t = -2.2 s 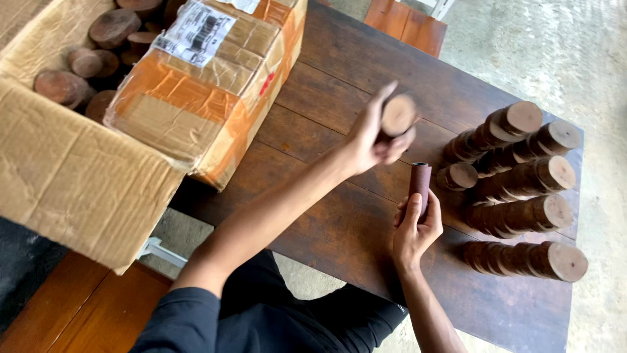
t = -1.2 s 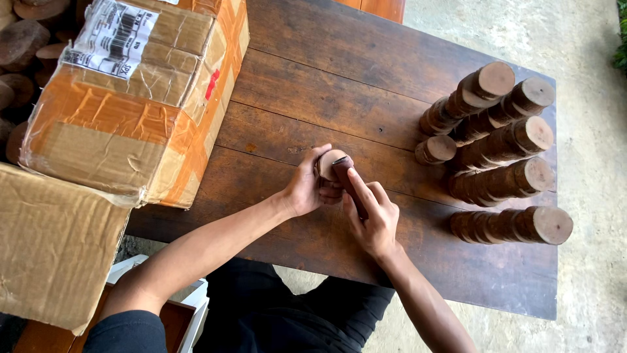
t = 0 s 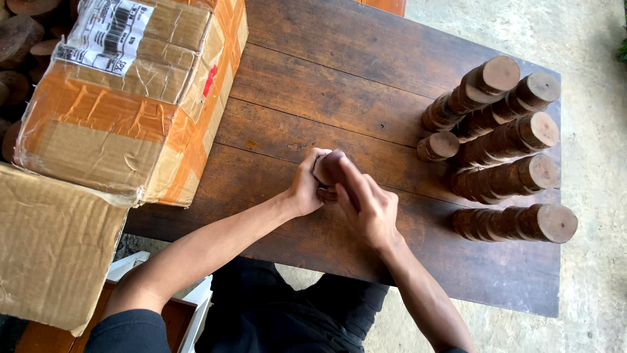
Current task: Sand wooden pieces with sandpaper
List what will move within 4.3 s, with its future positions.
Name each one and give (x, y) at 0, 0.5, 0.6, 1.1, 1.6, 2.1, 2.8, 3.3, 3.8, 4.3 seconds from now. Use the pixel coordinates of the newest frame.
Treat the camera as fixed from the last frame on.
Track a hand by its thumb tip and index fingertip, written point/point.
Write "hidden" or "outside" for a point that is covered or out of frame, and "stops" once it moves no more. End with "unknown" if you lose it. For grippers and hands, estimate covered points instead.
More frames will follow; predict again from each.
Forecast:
rolled maroon sandpaper: (342, 177) (345, 174) (339, 177) (330, 183) (327, 185) (328, 184) (341, 176) (330, 184) (326, 190) (326, 190)
left hand: (328, 149)/(337, 173) (329, 152)/(339, 175) (328, 149)/(340, 175) (333, 146)/(349, 165) (332, 148)/(342, 166) (330, 150)/(341, 167) (328, 153)/(341, 178) (329, 149)/(347, 164) (329, 147)/(339, 168) (328, 148)/(336, 167)
right hand: (339, 185)/(340, 159) (343, 180)/(344, 154) (337, 187)/(338, 161) (331, 194)/(329, 172) (331, 196)/(326, 175) (333, 193)/(328, 173) (343, 184)/(341, 160) (334, 195)/(328, 177) (331, 200)/(324, 180) (330, 200)/(323, 181)

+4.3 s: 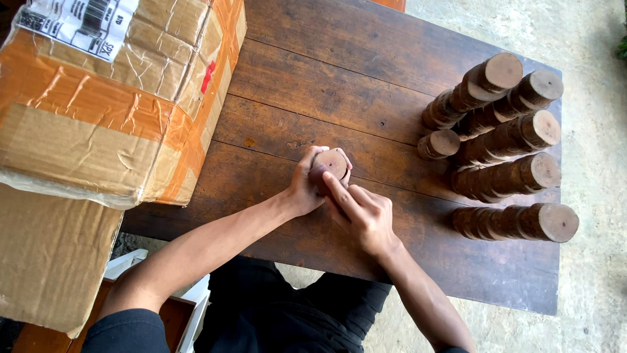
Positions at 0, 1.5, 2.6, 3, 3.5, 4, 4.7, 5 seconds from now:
rolled maroon sandpaper: (327, 187) (352, 180) (341, 190) (357, 178) (349, 181) (337, 186) (358, 173) (341, 185)
left hand: (329, 145)/(337, 164) (323, 141)/(337, 167) (326, 143)/(348, 161) (325, 145)/(342, 163) (325, 144)/(339, 164) (329, 146)/(349, 164) (330, 146)/(344, 168) (330, 146)/(353, 166)
right hand: (331, 198)/(325, 178) (353, 187)/(350, 164) (341, 196)/(340, 174) (356, 182)/(358, 160) (347, 188)/(348, 165) (339, 195)/(337, 172) (357, 178)/(361, 156) (342, 192)/(341, 172)

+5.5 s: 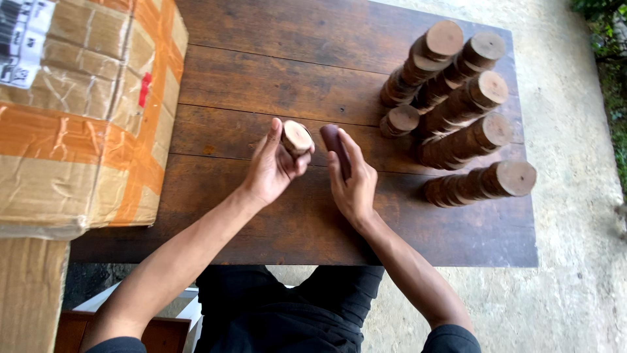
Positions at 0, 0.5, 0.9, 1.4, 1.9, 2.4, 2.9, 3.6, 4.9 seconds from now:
rolled maroon sandpaper: (336, 148) (319, 141) (330, 142) (321, 143) (313, 155) (304, 156) (304, 157) (302, 156) (313, 157)
round wooden disc: (296, 137) (398, 108) (409, 113) stops
left hand: (276, 121)/(301, 130) (416, 130)/(418, 89) (421, 136)/(414, 113) (415, 136)/(411, 117) (241, 294)/(236, 272) outside outside outside outside/(317, 94)
right hand: (333, 153)/(341, 128) (323, 166)/(330, 166) (328, 169)/(338, 171) (309, 171)/(317, 163) (310, 161)/(313, 142) (302, 162)/(306, 142) (301, 161)/(305, 142) (298, 159)/(302, 142) (309, 163)/(312, 140)

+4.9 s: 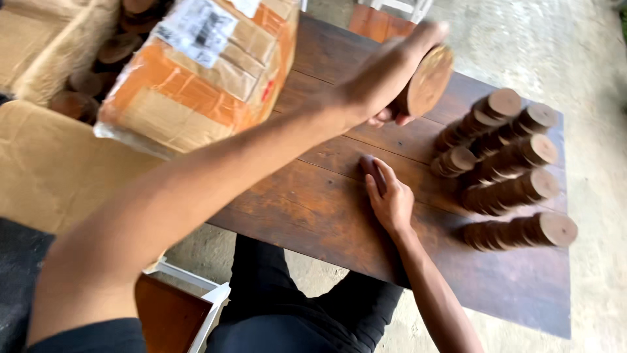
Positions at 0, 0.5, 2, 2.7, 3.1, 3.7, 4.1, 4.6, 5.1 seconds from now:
rolled maroon sandpaper: (373, 174) (390, 186) (363, 186) (379, 168) (381, 166) (363, 178) stops
round wooden disc: (429, 81) (382, 159) (366, 178) (361, 179) (362, 178) (364, 176) stops
left hand: (446, 25)/(429, 102) (382, 134)/(395, 163) (368, 161)/(364, 176) (363, 164)/(371, 179) (365, 159)/(370, 177) stops
right hand: (370, 178)/(376, 160) (380, 180)/(389, 166) (362, 196)/(363, 176) (378, 175)/(381, 156) (381, 173)/(384, 152) (364, 186)/(364, 167) (366, 185)/(365, 166) (369, 188)/(369, 168) (368, 191)/(367, 172)

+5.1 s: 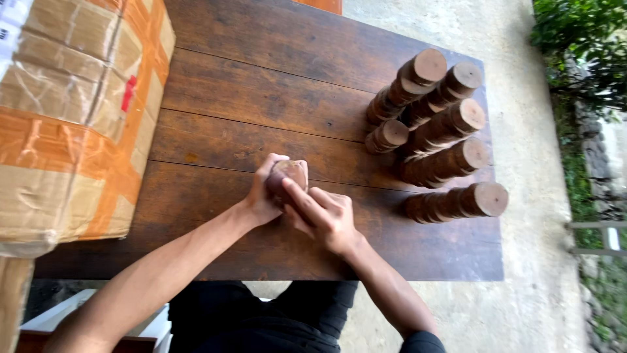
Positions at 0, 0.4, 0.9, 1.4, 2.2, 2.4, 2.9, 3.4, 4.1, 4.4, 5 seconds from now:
rolled maroon sandpaper: (285, 194) (294, 186) (292, 189) (289, 199) (311, 182) (292, 200) (299, 196) (294, 197) (310, 183) stops
left hand: (287, 155)/(297, 174) (285, 156)/(299, 180) (290, 155)/(298, 173) (288, 155)/(295, 180) (290, 157)/(294, 188) (287, 151)/(296, 182) (293, 157)/(298, 184) (288, 153)/(296, 176) stops
right hand: (290, 205)/(285, 185) (299, 197)/(296, 174) (300, 204)/(293, 182) (291, 207)/(293, 185) (313, 188)/(315, 165) (292, 212)/(294, 187) (303, 206)/(305, 183) (298, 208)/(293, 187) (310, 193)/(306, 170) stops

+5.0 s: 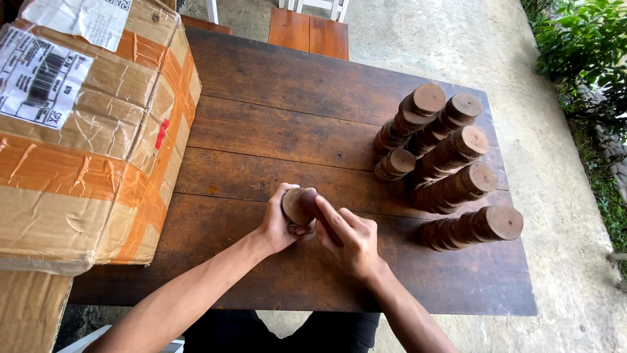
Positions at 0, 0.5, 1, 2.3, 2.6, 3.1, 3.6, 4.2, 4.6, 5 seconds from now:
rolled maroon sandpaper: (319, 213) (313, 219) (312, 221) (324, 217) (317, 223) (320, 215) (323, 210) (307, 220) (321, 208) (321, 205)
right hand: (320, 220)/(316, 199) (316, 229)/(311, 208) (315, 232)/(310, 211) (325, 225)/(320, 204) (319, 232)/(314, 211) (321, 222)/(316, 201) (323, 216)/(319, 195) (310, 230)/(304, 210) (321, 215)/(319, 194) (320, 211)/(317, 190)

